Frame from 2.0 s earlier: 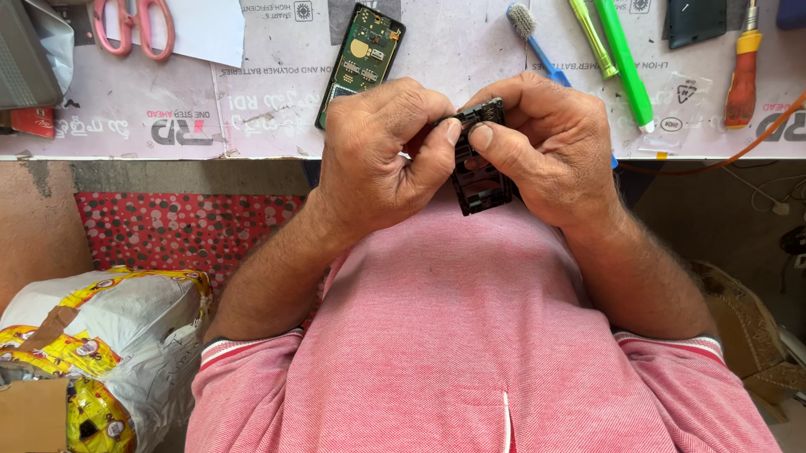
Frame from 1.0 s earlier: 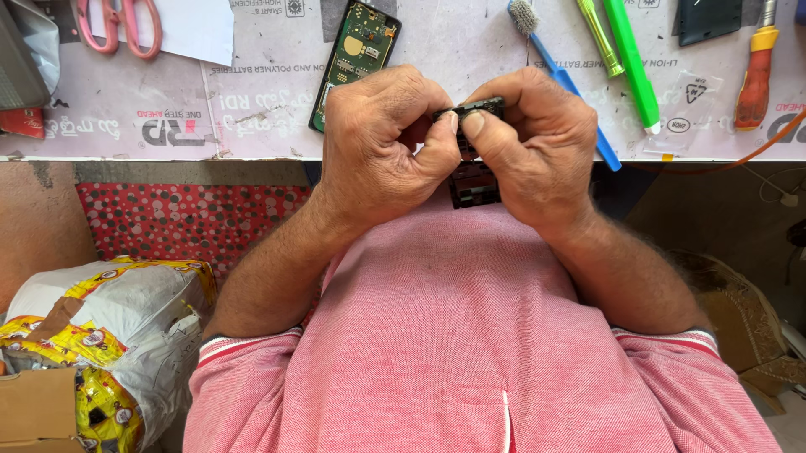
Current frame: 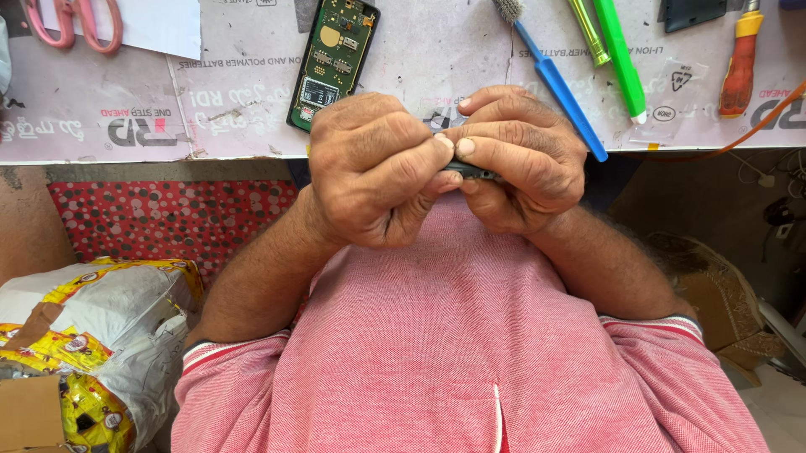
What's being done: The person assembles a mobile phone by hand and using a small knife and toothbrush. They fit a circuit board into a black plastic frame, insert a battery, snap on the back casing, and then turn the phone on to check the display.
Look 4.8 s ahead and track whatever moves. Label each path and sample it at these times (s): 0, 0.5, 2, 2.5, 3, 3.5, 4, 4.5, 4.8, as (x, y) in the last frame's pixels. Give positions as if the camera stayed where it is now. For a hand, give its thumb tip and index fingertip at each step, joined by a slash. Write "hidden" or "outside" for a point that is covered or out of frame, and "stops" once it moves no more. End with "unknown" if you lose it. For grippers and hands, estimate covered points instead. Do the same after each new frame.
black plastic phone frame: (469, 170) (457, 152) (478, 89) (474, 98) (494, 92) (478, 98) (444, 111) (430, 121) (427, 121)
phone body with green circuit board: (332, 64) (332, 64) (353, 80) (371, 108) (388, 111) (394, 108) (406, 123) (412, 128) (411, 130)
left hand: (469, 174)/(450, 151) (443, 98)/(428, 108) (385, 83)/(347, 35) (328, 42)/(388, 40) (340, 60)/(411, 55) (356, 78)/(387, 52) (383, 102)/(404, 68) (402, 114)/(404, 63) (404, 117)/(409, 62)
right hand: (452, 182)/(463, 144) (493, 137)/(465, 90) (533, 86)/(472, 66) (530, 93)/(467, 61) (552, 96)/(490, 73) (517, 104)/(472, 60) (460, 133)/(443, 77) (436, 166)/(437, 91) (443, 163)/(441, 90)

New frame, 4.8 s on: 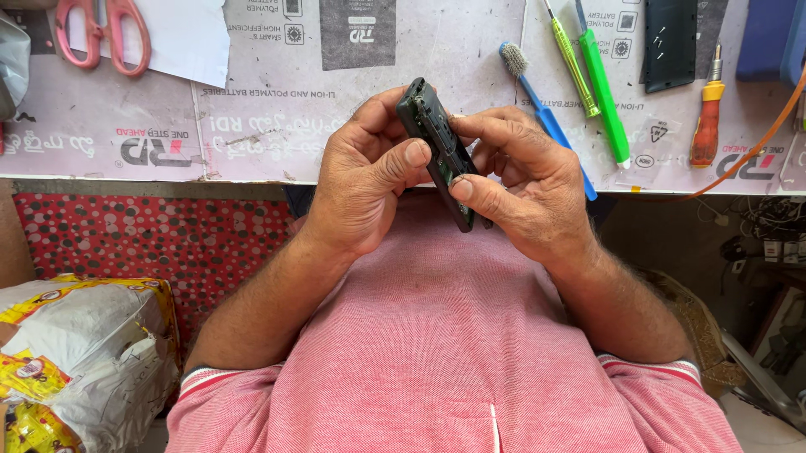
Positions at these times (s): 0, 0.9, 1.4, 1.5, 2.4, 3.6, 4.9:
black plastic phone frame: (442, 150) (451, 147) (437, 126) (429, 116) (445, 121) (441, 114) (441, 92)
phone body with green circuit board: (432, 159) (437, 150) (437, 130) (430, 120) (446, 105) (443, 99) (438, 102)
left hand: (421, 144)/(426, 93) (436, 163)/(435, 88) (394, 104)/(416, 79) (382, 97)/(402, 77) (399, 108)/(396, 85) (401, 96)/(393, 91) (421, 133)/(410, 59)
right hand: (455, 190)/(458, 122) (444, 210)/(459, 128) (441, 188)/(504, 88) (474, 179)/(488, 99) (493, 151)/(494, 109) (488, 116)/(485, 101) (474, 144)/(472, 99)

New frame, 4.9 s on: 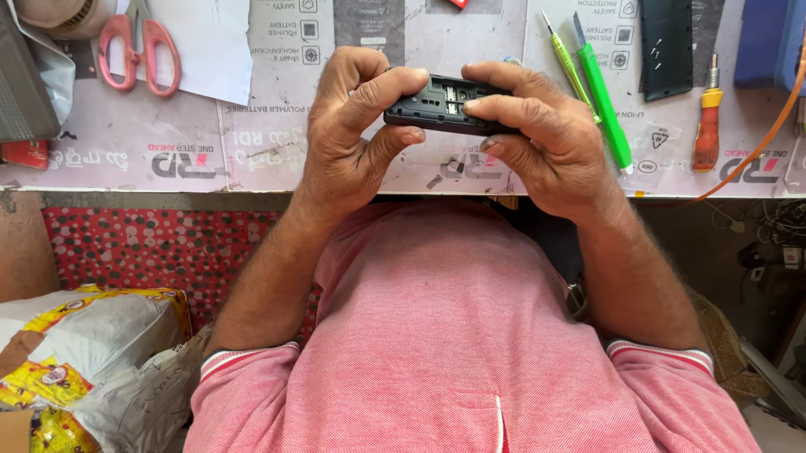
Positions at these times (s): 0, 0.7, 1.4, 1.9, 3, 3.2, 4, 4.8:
black plastic phone frame: (448, 103) (445, 141) (365, 76) (379, 71) (397, 92) (404, 97) (365, 71) (375, 75)
phone body with green circuit board: (446, 112) (448, 112) (367, 83) (381, 78) (396, 100) (403, 104) (367, 80) (377, 83)
red phone battery: (458, 4) (458, 4) (458, 4) hidden (512, 130) (499, 124) (457, 104) (457, 104)
left hand: (431, 141)/(419, 74) (408, 65)/(392, 102) (339, 40)/(379, 1) (332, 35)/(405, 11) (360, 62)/(418, 65) (371, 71)/(422, 75) (333, 53)/(383, 27) (345, 52)/(397, 35)
right hand: (480, 151)/(477, 109) (509, 89)/(473, 103) (457, 68)/(468, 37) unknown

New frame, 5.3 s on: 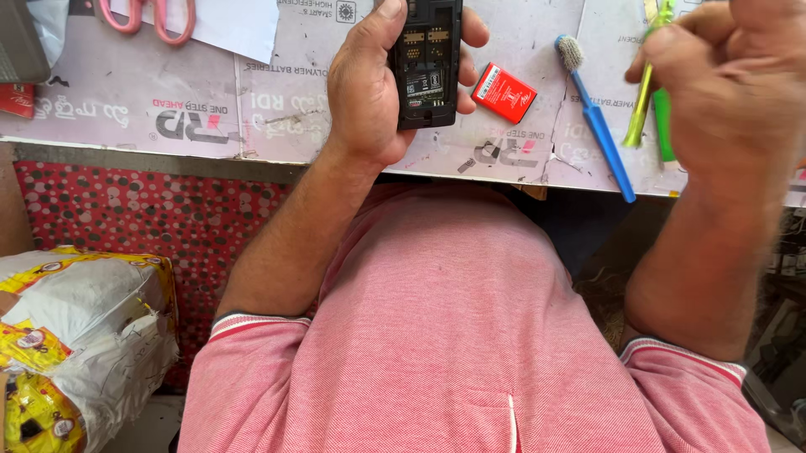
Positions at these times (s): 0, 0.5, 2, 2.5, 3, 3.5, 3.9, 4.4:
thin yellow-green screwdriver: (646, 82) (538, 122) (536, 121) (544, 115) (530, 124) (477, 139) (516, 116) (546, 87)
left hand: (386, 4)/(450, 10) (403, 13)/(457, 27) (404, 7)/(458, 3) (407, 9)/(457, 17) (402, 1)/(455, 15) outside outside/(450, 13) (408, 6)/(463, 19)
right hand: (655, 41)/(655, 33) (492, 115)/(497, 98) (485, 103)/(500, 89) (489, 102)/(502, 91) (478, 111)/(488, 93) (452, 122)/(446, 106) (462, 101)/(472, 91) (480, 86)/(486, 78)

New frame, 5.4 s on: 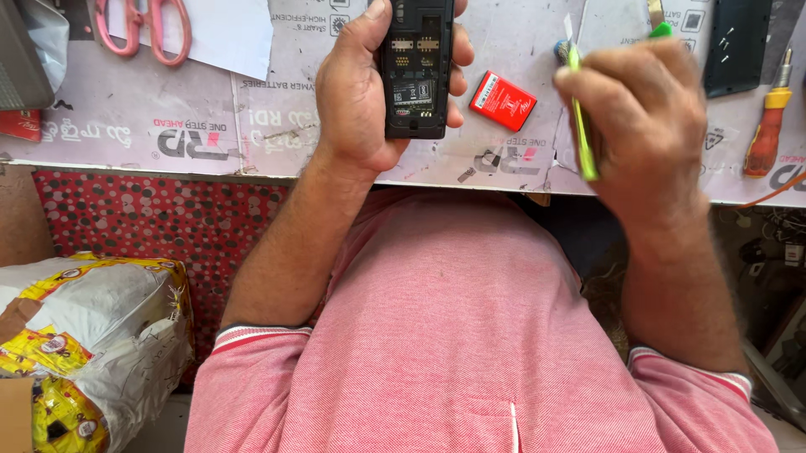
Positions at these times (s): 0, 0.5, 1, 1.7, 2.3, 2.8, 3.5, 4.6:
black plastic phone frame: (419, 58) (414, 41) (405, 42) (442, 56) (431, 52) (440, 65) (428, 54) (431, 60)
phone body with green circuit board: (417, 65) (413, 51) (406, 54) (440, 64) (431, 59) (438, 72) (427, 62) (430, 67)
thin yellow-green screwdriver: (579, 107) (630, 64) (695, 31) stops
green utility knife: (660, 31) (660, 31) (660, 31) (721, 23) (583, 173) (557, 157) (538, 171) (581, 119)
left hand: (371, 5)/(453, 2) outside outside/(443, 5) (406, 12)/(476, 11) (397, 18)/(449, 13) (406, 31)/(458, 30) (397, 27)/(447, 18) (399, 29)/(455, 29)
right hand: (572, 92)/(573, 88) (597, 55)/(595, 44) (698, 62)/(703, 39) (704, 77)/(720, 66) (518, 138)/(514, 114) (493, 131)/(498, 113) (487, 129)/(506, 113) (513, 108)/(520, 99)

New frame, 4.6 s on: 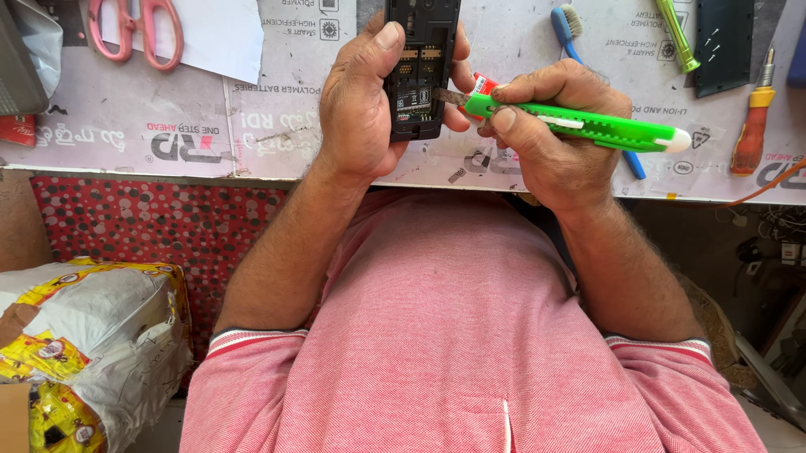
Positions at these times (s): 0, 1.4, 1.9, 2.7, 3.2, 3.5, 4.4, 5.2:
black plastic phone frame: (419, 63) (435, 58) (479, 70) (458, 94) (459, 96) (454, 97) (456, 82) (437, 66)
phone body with green circuit board: (418, 70) (427, 64) (479, 77) (458, 105) (462, 105) (457, 105) (448, 90) (428, 76)
green utility knife: (567, 122) (590, 142) (590, 142) (590, 142) (590, 142) (590, 142) (590, 142) hidden
left hand: (386, 32)/(443, 32) (443, 82)/outside (453, 90)/outside (409, 73)/(423, 35) (400, 65)/(420, 32) (393, 64)/(413, 43) (435, 87)/(439, 34) (423, 120)/outside
right hand: (501, 110)/(509, 102) (474, 152)/(511, 75) (464, 139)/(515, 10) (471, 78)/(463, 56) (486, 72)/(463, 62) (482, 71)/(462, 69) (496, 39)/(475, 14) (452, 136)/(467, 50)

